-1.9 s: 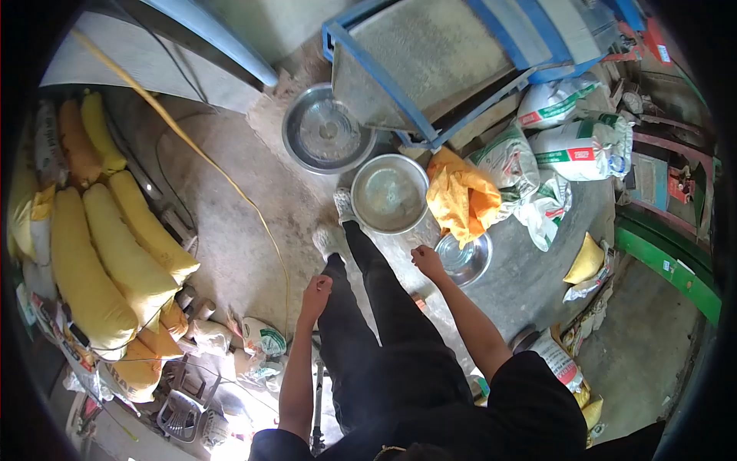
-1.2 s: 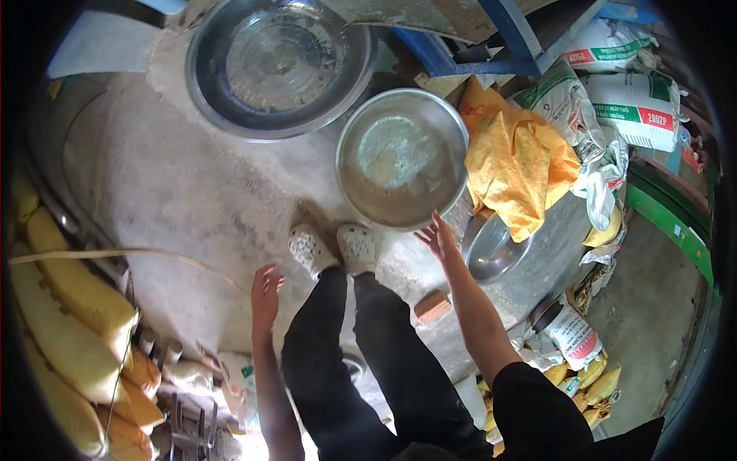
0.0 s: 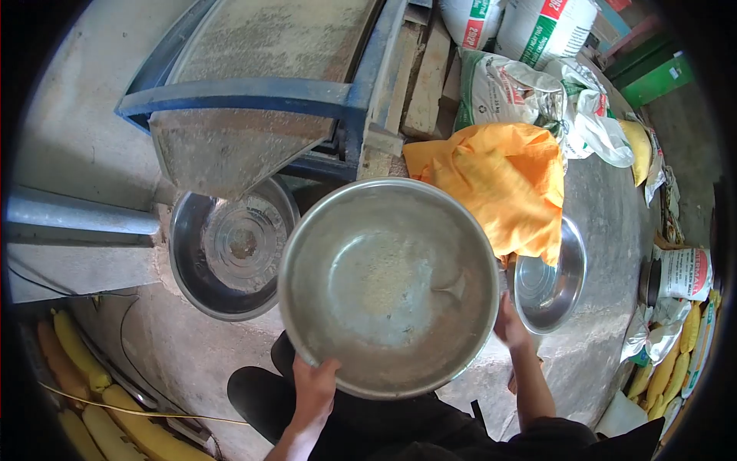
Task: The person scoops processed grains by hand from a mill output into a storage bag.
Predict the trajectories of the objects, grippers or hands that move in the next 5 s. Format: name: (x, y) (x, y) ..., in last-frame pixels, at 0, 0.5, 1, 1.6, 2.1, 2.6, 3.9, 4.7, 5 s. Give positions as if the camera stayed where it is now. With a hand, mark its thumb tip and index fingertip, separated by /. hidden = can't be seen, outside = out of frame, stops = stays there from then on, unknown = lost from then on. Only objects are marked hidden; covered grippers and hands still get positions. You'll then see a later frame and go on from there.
dull aluminium basin: (389, 288) (380, 343) (464, 291) (455, 187) (444, 170) (442, 169) hidden (459, 191) (459, 191)
shiny steel basin: (548, 279) (548, 279) (548, 279) (548, 279) (548, 279) (572, 260) (478, 213) (226, 421) (235, 440)
orange woven sack: (497, 184) (486, 179) (489, 230) (482, 328) (490, 351) stops
left hand: (340, 359)/(326, 330) (324, 436)/(299, 406) (392, 363)/(390, 336) (431, 234)/(413, 213) (424, 217)/(410, 205) (418, 204)/(410, 202) (336, 250)/(346, 232) outside/(223, 446) outside
right hand: (505, 291)/(476, 286) (451, 209)/(459, 204) (418, 332)/(420, 326) (450, 376)/(447, 369) (549, 321)/(532, 318) (548, 308)/(543, 302) (528, 323)/(523, 301) (325, 398)/(317, 367) (338, 424)/(318, 395)

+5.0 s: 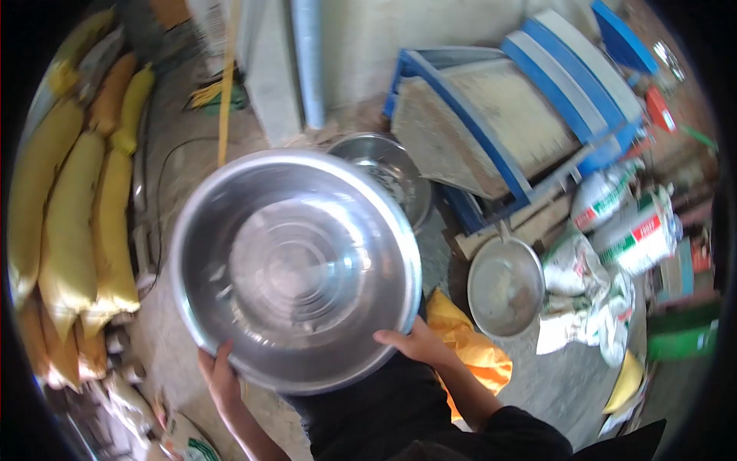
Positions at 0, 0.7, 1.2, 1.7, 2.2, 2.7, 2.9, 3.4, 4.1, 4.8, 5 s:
shiny steel basin: (296, 271) (526, 245) (582, 366) (530, 399) (540, 385) stops
orange woven sack: (470, 349) (470, 349) (470, 349) (470, 349) (470, 349) (488, 365) (496, 375) (512, 378) (489, 356) (536, 414) (557, 419)
left hand: (224, 343)/(211, 328) (272, 316)/(259, 257) (272, 275)/(276, 244) (292, 280)/(295, 255) (426, 320)/(431, 301) (455, 349)/(461, 330) (467, 363)/(481, 353) (490, 385)/(517, 372) (480, 371)/(487, 357) (544, 422)/(538, 417) (561, 420)/(555, 418)
right hand: (384, 329)/(383, 304) (500, 325)/(500, 314) (541, 396)/(542, 393) (499, 410)/(499, 406) (501, 385)/(490, 376) (495, 390)/(487, 382) (483, 401)/(476, 394) (451, 385)/(446, 378) (441, 399)/(441, 391) (518, 456)/(522, 448) (544, 460)/(553, 457)

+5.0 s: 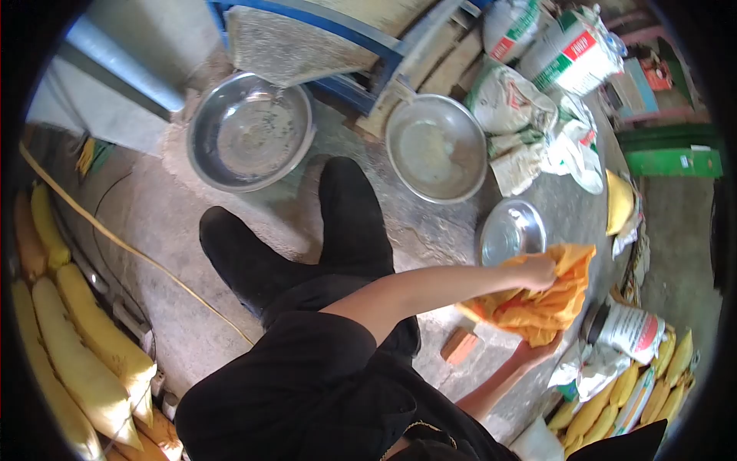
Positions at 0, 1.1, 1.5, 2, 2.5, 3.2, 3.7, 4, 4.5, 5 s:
orange woven sack: (533, 297) (519, 248) (511, 250) (509, 262) (533, 270) (551, 267) (556, 279) (577, 284) (547, 282) (223, 287)
left hand: (552, 277)/(546, 274) (482, 255)/(479, 243) (462, 246)/(452, 242) (447, 232)/(443, 231) (449, 233)/(445, 227) (445, 242)/(443, 233) (457, 269)/(459, 245) (485, 246)/(482, 242) (531, 208)/(531, 180) (288, 410)/(274, 412)
right hand: (550, 326)/(561, 318) (538, 268)/(548, 281) (495, 279)/(497, 284) (532, 302)/(521, 306) (592, 294)/(581, 305) (632, 283)/(629, 292) (635, 301)/(630, 302) (643, 329)/(640, 328) (550, 322)/(557, 297) (433, 166)/(362, 169)

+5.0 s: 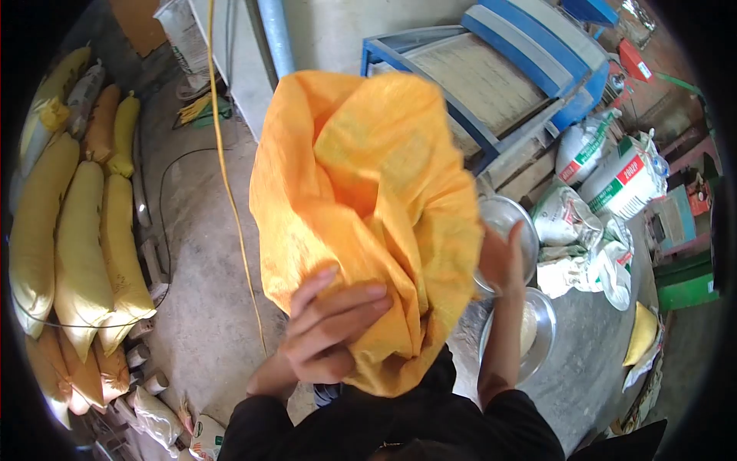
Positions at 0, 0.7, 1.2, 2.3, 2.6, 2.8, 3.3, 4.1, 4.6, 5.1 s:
orange woven sack: (366, 225) (288, 242) (264, 212) (274, 282) (251, 247) (260, 239) (269, 257) (284, 248) stops
left hand: (369, 342)/(344, 349) (275, 257)/(283, 246) (242, 254)/(242, 219) (260, 303)/(246, 297) (262, 300)/(246, 279) (273, 293)/(266, 261) (247, 249)/(230, 241) (273, 232)/(262, 220) (360, 150)/(363, 155) (366, 158)/(374, 151)
right hand: (514, 220)/(464, 214) (341, 216)/(340, 212) (326, 227)/(335, 222) (283, 259)/(278, 257) (250, 185)/(238, 193) (258, 229)/(250, 224) (300, 285)/(291, 283) (314, 278)/(306, 273) (404, 154)/(392, 150) (401, 150)/(389, 148)

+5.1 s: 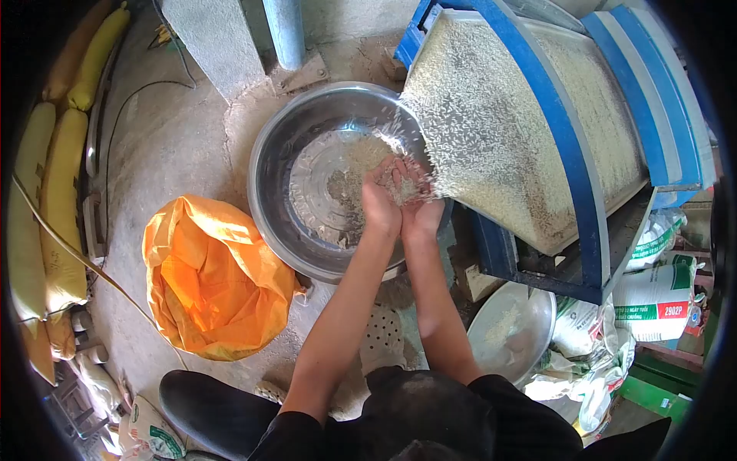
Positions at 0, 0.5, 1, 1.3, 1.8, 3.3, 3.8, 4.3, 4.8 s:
left hand: (375, 169)/(392, 156) (384, 168)/(403, 153) (384, 169)/(405, 153) (392, 165)/(405, 154) (344, 189)/(352, 172) (368, 201)/(373, 198) (284, 210)/(296, 196) (202, 288)/(205, 275) (336, 146)/(331, 142)
right hand: (439, 174)/(419, 160) (444, 173)/(428, 162) (442, 175)/(430, 160) (435, 178)/(425, 161) (388, 181)/(374, 170) (390, 193)/(384, 194) (336, 187)/(319, 191) (228, 253)/(222, 255) (394, 136)/(385, 138)

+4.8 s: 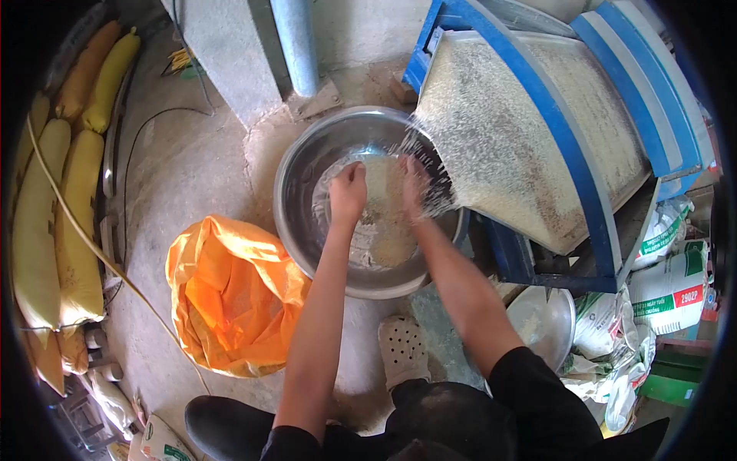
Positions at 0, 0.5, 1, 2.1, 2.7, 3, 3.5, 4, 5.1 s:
left hand: (357, 167)/(352, 163) (364, 171)/(375, 166) (290, 219)/(301, 210) (356, 206)/(348, 192) (393, 235)/(395, 235) (366, 224)/(376, 219) (227, 293)/(229, 279) (308, 285)/(287, 264) (386, 179)/(396, 177)
right hand: (409, 156)/(400, 159) (407, 175)/(395, 168) (341, 197)/(325, 206) (382, 175)/(375, 175) (391, 240)/(398, 237) (392, 216)/(384, 220) (233, 287)/(226, 283) (266, 254)/(257, 235) (458, 184)/(434, 169)

